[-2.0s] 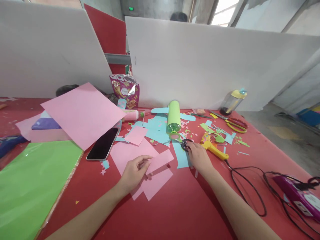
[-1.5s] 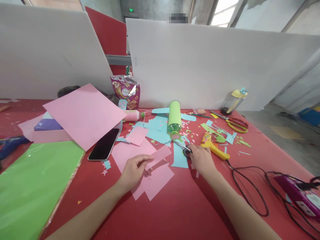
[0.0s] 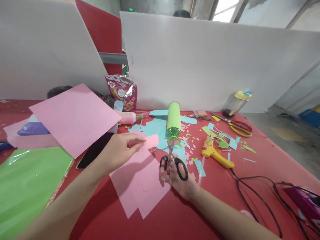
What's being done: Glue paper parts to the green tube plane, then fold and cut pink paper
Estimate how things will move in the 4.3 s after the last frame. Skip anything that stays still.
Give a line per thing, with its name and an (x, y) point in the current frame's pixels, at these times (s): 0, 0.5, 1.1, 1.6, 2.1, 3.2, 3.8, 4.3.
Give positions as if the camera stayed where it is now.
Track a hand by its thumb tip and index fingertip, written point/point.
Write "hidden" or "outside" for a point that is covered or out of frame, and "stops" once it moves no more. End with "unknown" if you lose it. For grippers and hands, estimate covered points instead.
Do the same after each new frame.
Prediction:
black-handled scissors: (171, 159) (169, 160) (168, 168) (170, 173) (173, 171) (175, 171) stops
pink paper strip: (149, 142) (151, 140) (152, 144) (154, 148) (159, 153) (160, 157) stops
left hand: (142, 143)/(147, 142) (142, 144)/(145, 140) (142, 149)/(146, 144) (144, 155)/(150, 148) (149, 159)/(156, 153) (151, 165)/(158, 156) (155, 167)/(160, 158) (155, 168)/(160, 159)
right hand: (180, 164)/(172, 161) (179, 163)/(169, 164) (173, 173)/(169, 168) (177, 181)/(173, 174) (177, 177)/(175, 175) (180, 178)/(175, 174) (179, 176)/(175, 172) (179, 175)/(175, 173)

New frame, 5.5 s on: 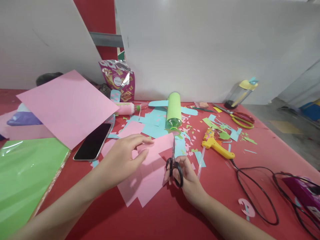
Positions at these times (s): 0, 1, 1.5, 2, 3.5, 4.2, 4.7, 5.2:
black-handled scissors: (174, 163) (175, 163) (174, 164) (172, 166) (171, 171) stops
pink paper strip: (159, 145) (161, 146) (160, 145) (154, 141) (150, 145) (156, 136) (154, 139) (155, 140)
left hand: (147, 148)/(153, 145) (149, 149)/(155, 145) (146, 147)/(152, 144) (140, 137)/(142, 131) (161, 153)/(159, 166) (159, 150)/(157, 157) (161, 154)/(159, 164) (161, 155)/(159, 165)
right hand: (175, 167)/(177, 166) (181, 170)/(177, 166) (178, 168)/(177, 167) (175, 172)/(176, 170) (175, 180)/(173, 176) (174, 181)/(173, 177) (175, 183)/(172, 178) (176, 184)/(169, 177)

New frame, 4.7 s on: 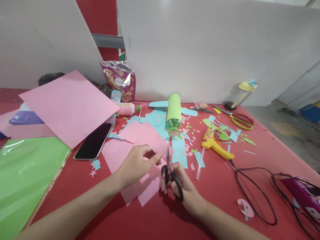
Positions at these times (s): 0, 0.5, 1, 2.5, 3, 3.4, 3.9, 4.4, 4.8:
pink paper strip: (154, 139) (155, 140) (154, 140) (156, 138) (156, 139) (157, 138) (164, 138) stops

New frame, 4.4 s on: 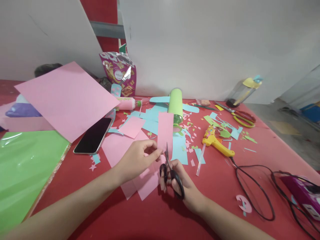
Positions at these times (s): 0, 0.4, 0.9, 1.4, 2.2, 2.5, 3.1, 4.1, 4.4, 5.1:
pink paper strip: (166, 133) (165, 133) (162, 134) (162, 133) (176, 135) (174, 135) (172, 138) (174, 137) (175, 138) (179, 144)

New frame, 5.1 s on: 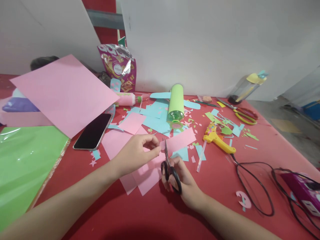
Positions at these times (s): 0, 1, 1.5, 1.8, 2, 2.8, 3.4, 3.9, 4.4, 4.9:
pink paper strip: (181, 141) (182, 154) (179, 158) (170, 153) (168, 149) (171, 156) (172, 155) (172, 155) hidden hidden
small pink paper cutout: hidden hidden hidden (157, 139) (156, 138) (162, 149) (163, 148) (163, 147) (161, 146) (161, 145)
left hand: (160, 148)/(158, 153) (162, 145)/(160, 153) (160, 143)/(158, 151) (157, 140)/(156, 146) (156, 139)/(154, 146) (161, 147)/(157, 156) (162, 148)/(159, 156) (161, 148)/(160, 154) (159, 145)/(157, 151) (158, 145)/(157, 150)
right hand: (172, 175)/(173, 171) (170, 174)/(172, 172) (170, 175)/(172, 172) (176, 174)/(167, 177) (178, 176)/(167, 179) (175, 177)/(170, 174) (172, 176)/(170, 173) stops

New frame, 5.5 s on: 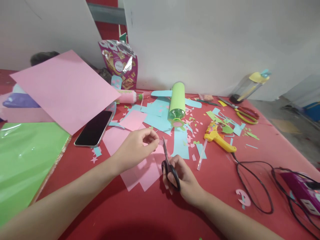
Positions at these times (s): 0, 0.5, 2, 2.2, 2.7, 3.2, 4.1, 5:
black-handled scissors: (167, 165) (167, 164) (177, 158) (183, 154) (184, 155) (187, 153) (176, 157) (182, 152)
pink paper strip: hidden hidden (181, 154) (181, 137) (182, 133) stops
small pink paper cutout: (162, 142) (161, 142) (163, 147) (165, 152) (170, 159) (171, 163) (165, 142) (171, 155)
left hand: (158, 140)/(158, 145) (159, 140)/(158, 146) (162, 146)/(159, 150) (164, 150)/(162, 154) (170, 157)/(166, 162) (170, 165)/(169, 169) (167, 142)/(160, 148) (172, 153)/(168, 160)
right hand: (169, 170)/(173, 171) (171, 174)/(172, 169) (181, 165)/(178, 162) (180, 158)/(184, 155) (173, 162)/(184, 157) (173, 160)/(186, 155) (175, 165)/(180, 160) (175, 157)/(183, 156)

